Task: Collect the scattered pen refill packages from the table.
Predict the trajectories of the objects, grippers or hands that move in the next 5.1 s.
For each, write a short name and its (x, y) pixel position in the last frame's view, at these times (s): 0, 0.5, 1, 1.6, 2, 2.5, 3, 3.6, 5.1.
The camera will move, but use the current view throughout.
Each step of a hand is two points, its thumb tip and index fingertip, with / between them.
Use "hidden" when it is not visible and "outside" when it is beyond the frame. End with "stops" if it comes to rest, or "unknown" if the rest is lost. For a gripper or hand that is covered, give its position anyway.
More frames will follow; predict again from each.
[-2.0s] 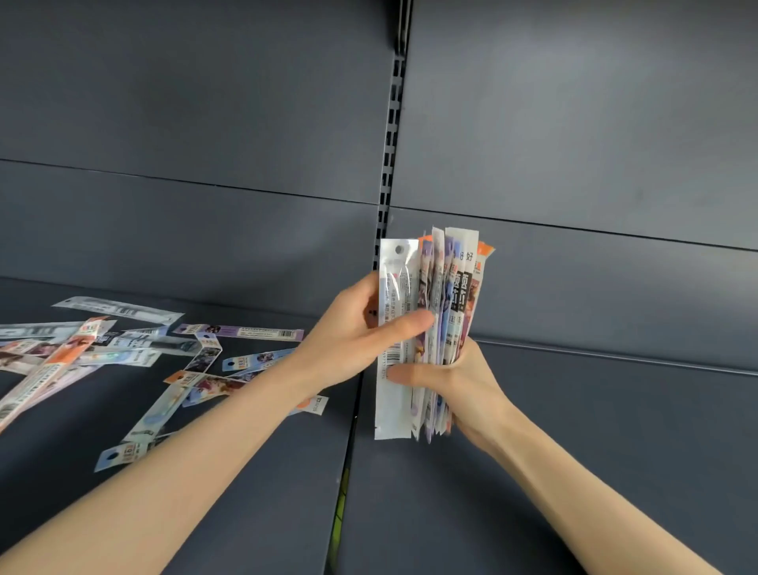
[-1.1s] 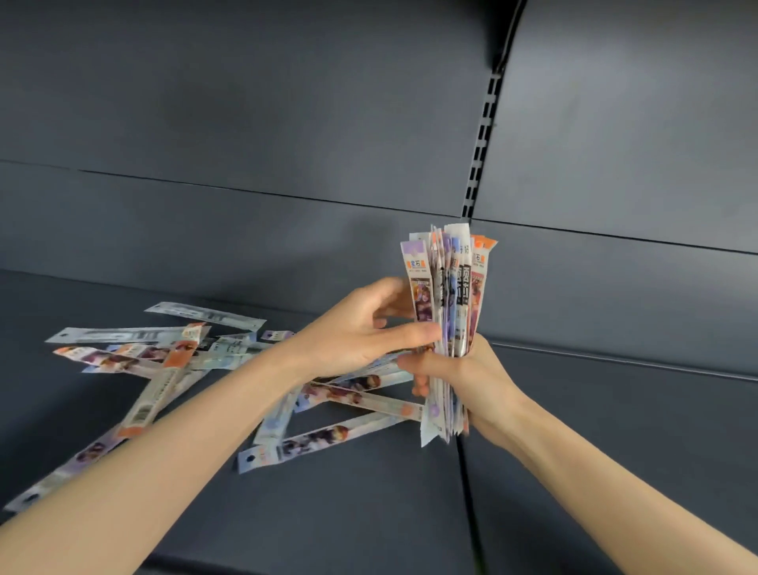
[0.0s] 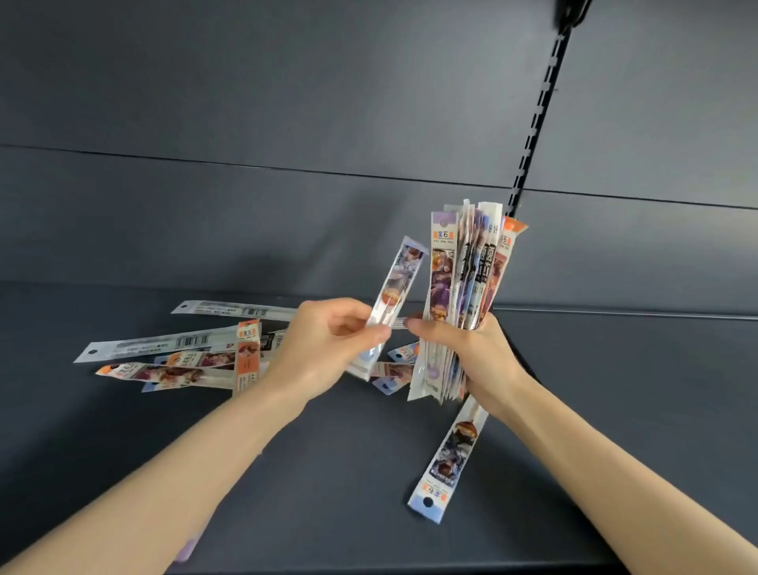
bundle of pen refill packages: (461, 302) (561, 304) (578, 330) (575, 349) (575, 349) (611, 317) (573, 344) (562, 338) (560, 285)
light blue pen refill package: (388, 306) (511, 332) (549, 375) (556, 406) (549, 393) (566, 353) hidden hidden hidden
blue-topped pen refill package: (452, 453) (452, 453) (482, 449) (523, 411) (541, 336) (547, 363) (569, 363) hidden hidden
orange pen refill package: (391, 371) (391, 371) (391, 371) (391, 371) (391, 371) (391, 371) (391, 371) (391, 371) (513, 281)
left hand: (387, 329)/(388, 327) (513, 361)/(498, 351) (488, 450)/(460, 434) (462, 377)/(471, 391) (529, 321)/(507, 292) (534, 337)/(531, 340) (577, 325)/(568, 308) (592, 331)/(578, 302) (505, 292)/(444, 225)
right hand: (405, 326)/(413, 316) (497, 333)/(509, 321) (539, 377)/(527, 346) (540, 400)/(511, 366) (540, 396)/(521, 366) (564, 349)/(536, 309) (518, 392)/(523, 359) (512, 384)/(525, 377) (518, 320)/(525, 310)

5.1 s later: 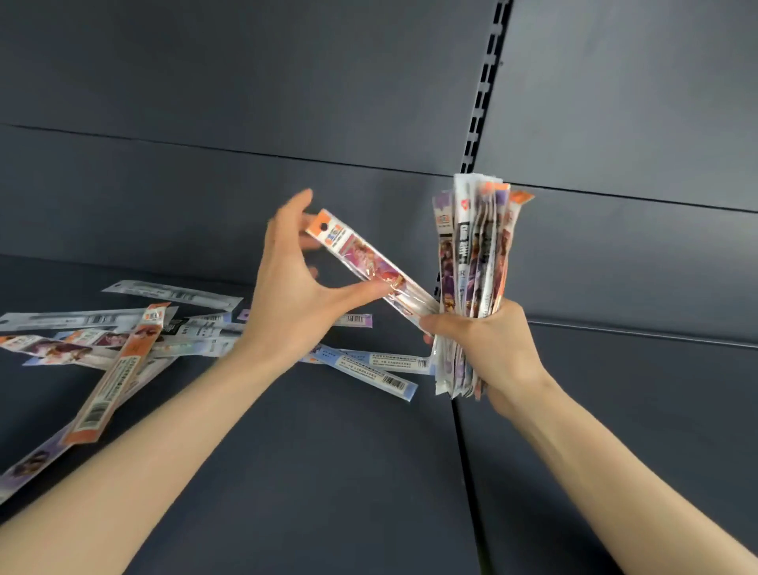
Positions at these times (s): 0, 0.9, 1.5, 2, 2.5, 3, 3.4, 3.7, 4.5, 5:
bundle of pen refill packages: (471, 285) (435, 317) (413, 331) (462, 313) (443, 305) (439, 312) (432, 318) (423, 315) (289, 302) (188, 276)
orange pen refill package: (375, 272) (393, 306) (377, 319) hidden hidden hidden hidden hidden hidden hidden
pair of blue pen refill packages: (365, 368) (365, 368) (365, 368) (357, 360) (370, 309) (377, 307) (385, 316) (388, 309) hidden hidden
orange pen refill package: (118, 373) (118, 373) (118, 373) (118, 373) (118, 373) (118, 373) (118, 373) (118, 373) (118, 373) (103, 369)
left hand: (392, 287)/(334, 207) (411, 326)/(409, 280) (437, 334)/(440, 299) (348, 366)/(349, 361) (397, 313)/(372, 243) (394, 306)/(399, 280) (396, 310)/(401, 298) (421, 311)/(422, 285) (312, 304)/(315, 288) (110, 334)/(116, 316)
right hand: (420, 322)/(430, 310) (389, 357)/(381, 323) (370, 390)/(370, 370) (412, 357)/(426, 359) (404, 347)/(412, 339) (384, 357)/(382, 325) (381, 360)/(373, 322) (376, 364)/(371, 319) (261, 352)/(252, 353) (145, 315)/(153, 310)

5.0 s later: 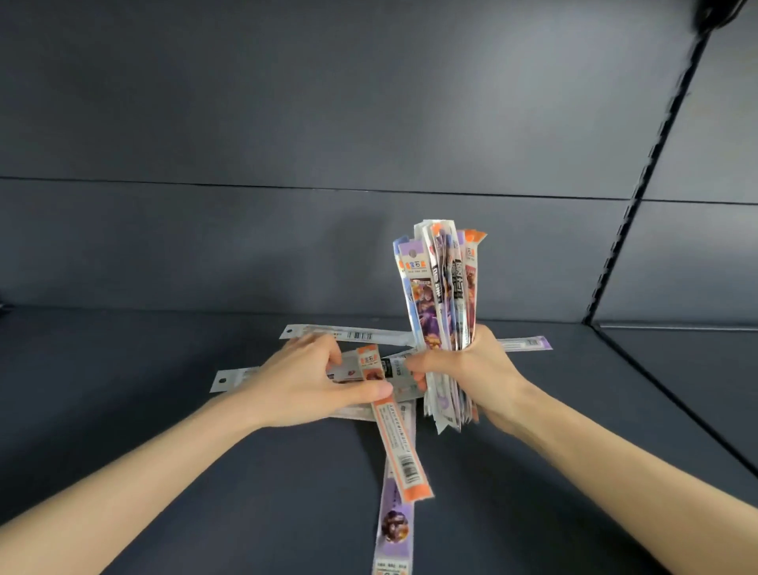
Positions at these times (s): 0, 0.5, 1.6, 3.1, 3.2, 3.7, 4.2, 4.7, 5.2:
bundle of pen refill packages: (444, 322) (432, 313) (436, 324) (552, 316) (551, 317) (553, 337) (539, 349) (484, 323) (385, 284)
orange pen refill package: (394, 423) (313, 386) (293, 365) (527, 318) (531, 312) (538, 334) hidden hidden hidden
orange and pink pen refill package: (349, 411) (349, 411) (315, 337) (497, 279) (490, 286) (521, 343) hidden hidden hidden
white pen refill package: (243, 378) (243, 378) (243, 378) (243, 378) (243, 378) (243, 378) (243, 378) (279, 365) (314, 352)
left hand: (393, 388)/(346, 366) (353, 371)/(348, 360) (331, 349)/(330, 345) (508, 255)/(493, 280) (489, 250)/(492, 280) (518, 334)/(521, 326) (588, 339)/(582, 305) (464, 328)/(441, 312) (324, 351)/(330, 317)
right hand: (404, 364)/(413, 359) (391, 355)/(400, 352) (395, 367)/(402, 368) (509, 367)/(513, 346) (505, 363)/(513, 347) (506, 383)/(486, 337) (495, 404)/(481, 374) (447, 374)/(442, 346) (343, 323)/(359, 311)

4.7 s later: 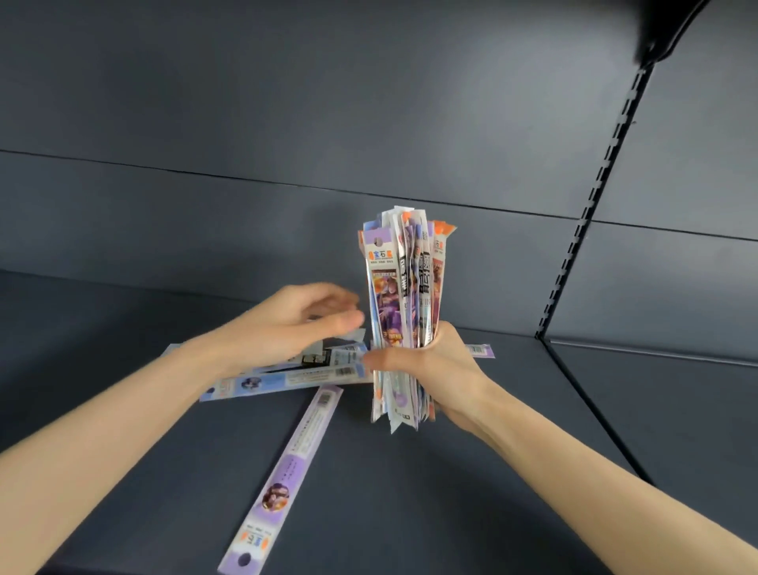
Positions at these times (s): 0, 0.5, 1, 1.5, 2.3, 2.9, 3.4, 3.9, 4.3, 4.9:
bundle of pen refill packages: (403, 317) (320, 274) (317, 279) (311, 278) (338, 238) (499, 329) (485, 353) (502, 328) (499, 326) (502, 305)
white pen refill package: (242, 338) (247, 330) (248, 324) (244, 325) (223, 246) (437, 334) (455, 420) hidden hidden hidden
white pen refill package: (278, 319) (274, 317) (260, 311) (255, 318) (239, 237) (430, 323) (454, 419) hidden hidden hidden
white and black pen refill package: (320, 357) (320, 357) (320, 357) (320, 357) (320, 357) (320, 357) (320, 357) (320, 357) (340, 353) (364, 304)
purple pen refill package: (478, 351) (478, 351) (478, 351) (478, 351) (478, 351) (478, 351) (478, 351) (478, 351) (478, 351) (447, 336)
left hand: (372, 317)/(369, 304) (271, 336)/(286, 306) (255, 332)/(263, 319) (257, 326)/(275, 304) (269, 239)/(261, 231) (438, 314)/(438, 296) (523, 340)/(518, 310) (430, 340)/(414, 309) (397, 349)/(394, 339) (423, 324)/(426, 324)
right hand: (362, 361)/(362, 335) (279, 307)/(293, 297) (279, 310)/(292, 301) (273, 313)/(285, 303) (309, 283)/(322, 273) (447, 371)/(444, 345) (442, 399)/(429, 358) (457, 364)/(458, 347) (454, 354)/(464, 336) (461, 342)/(471, 323)

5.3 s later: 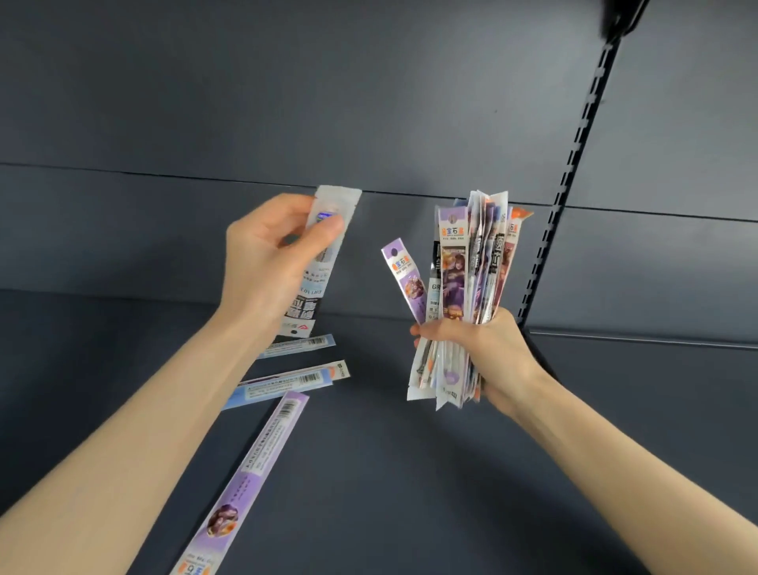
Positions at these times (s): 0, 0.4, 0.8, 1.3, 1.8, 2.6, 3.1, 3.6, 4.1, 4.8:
bundle of pen refill packages: (463, 300) (461, 309) (475, 304) (443, 316) (409, 342) (411, 327) (412, 327) (404, 316) (424, 309) (425, 312)
white and black pen refill package: (317, 261) (347, 283) (379, 309) (395, 315) hidden hidden hidden hidden hidden hidden
purple pen refill package: (413, 296) (425, 291) (446, 282) (404, 297) hidden hidden hidden hidden hidden hidden
purple pen refill package: (242, 486) (242, 486) (242, 486) (242, 486) (242, 486) (288, 394) (303, 380) (330, 386) (344, 292) (345, 305)
blue pen refill package: (267, 388) (267, 388) (267, 388) (267, 388) (267, 388) (352, 363) (326, 364) (344, 373) (372, 296) (343, 321)
blue pen refill package: (284, 347) (284, 347) (284, 347) (284, 347) (284, 347) (317, 345) (317, 356) (335, 371) (320, 289) (304, 276)
orange pen refill package: (314, 372) (314, 372) (314, 372) (314, 372) (314, 372) hidden hidden hidden hidden (331, 310)
left hand: (339, 220)/(339, 210) (305, 252)/(281, 231) (374, 304)/(359, 290) (422, 308)/(418, 292) (443, 324)/(447, 284) (337, 373)/(340, 339) (302, 385)/(312, 346) (322, 388)/(334, 379) (359, 299)/(297, 219) (356, 286)/(363, 273)
right hand: (415, 332)/(420, 307) (417, 333)/(422, 310) (426, 319)/(431, 297) (393, 357)/(393, 323) (363, 377)/(360, 339) (368, 362)/(377, 337) (369, 362)/(375, 339) (370, 358)/(374, 334) (381, 339)/(387, 311) (377, 347)/(376, 324)

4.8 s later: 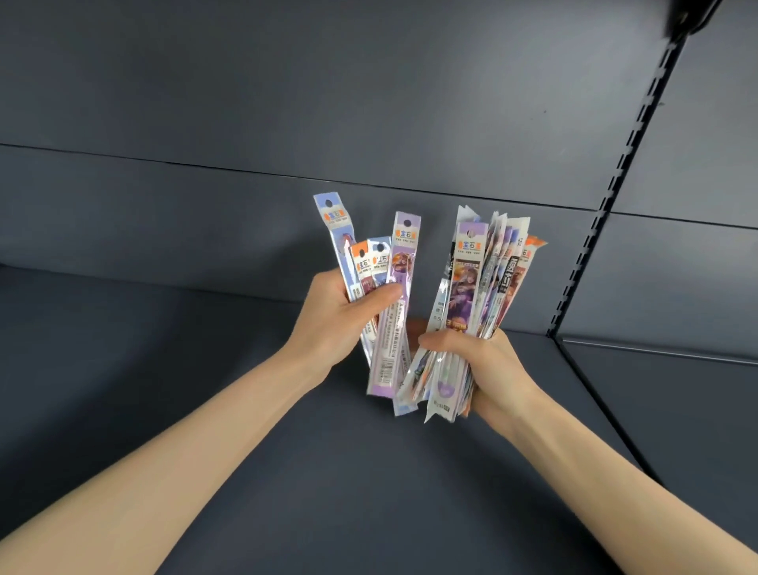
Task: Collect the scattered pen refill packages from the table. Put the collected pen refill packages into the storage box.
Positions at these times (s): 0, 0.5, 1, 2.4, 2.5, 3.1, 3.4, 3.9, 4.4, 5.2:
bundle of pen refill packages: (468, 315) (466, 316) (429, 336) (418, 332) (425, 332) (415, 337) (422, 333) (414, 333) (647, 325) hidden
purple pen refill package: (394, 305) (407, 358) hidden hidden hidden hidden hidden hidden hidden hidden
blue pen refill package: (386, 320) (415, 318) hidden hidden hidden hidden hidden hidden hidden hidden
blue pen refill package: (352, 273) (394, 309) (398, 274) hidden hidden hidden hidden hidden hidden hidden
orange pen refill package: (373, 308) (405, 315) hidden hidden hidden hidden hidden hidden hidden hidden
left hand: (398, 285)/(405, 272) (430, 314)/(448, 300) (457, 334)/(438, 286) (466, 344)/(443, 269) (454, 340)/(447, 275) (456, 343)/(447, 290) (457, 351)/(453, 298) (446, 329)/(453, 302) (718, 315)/(748, 292) unknown
right hand: (416, 347)/(416, 324) (413, 348)/(413, 316) (399, 384)/(388, 335) (381, 395)/(384, 342) (386, 390)/(388, 339) (377, 398)/(384, 335) (385, 392)/(387, 331) (377, 401)/(377, 362) (571, 407)/(561, 357) unknown

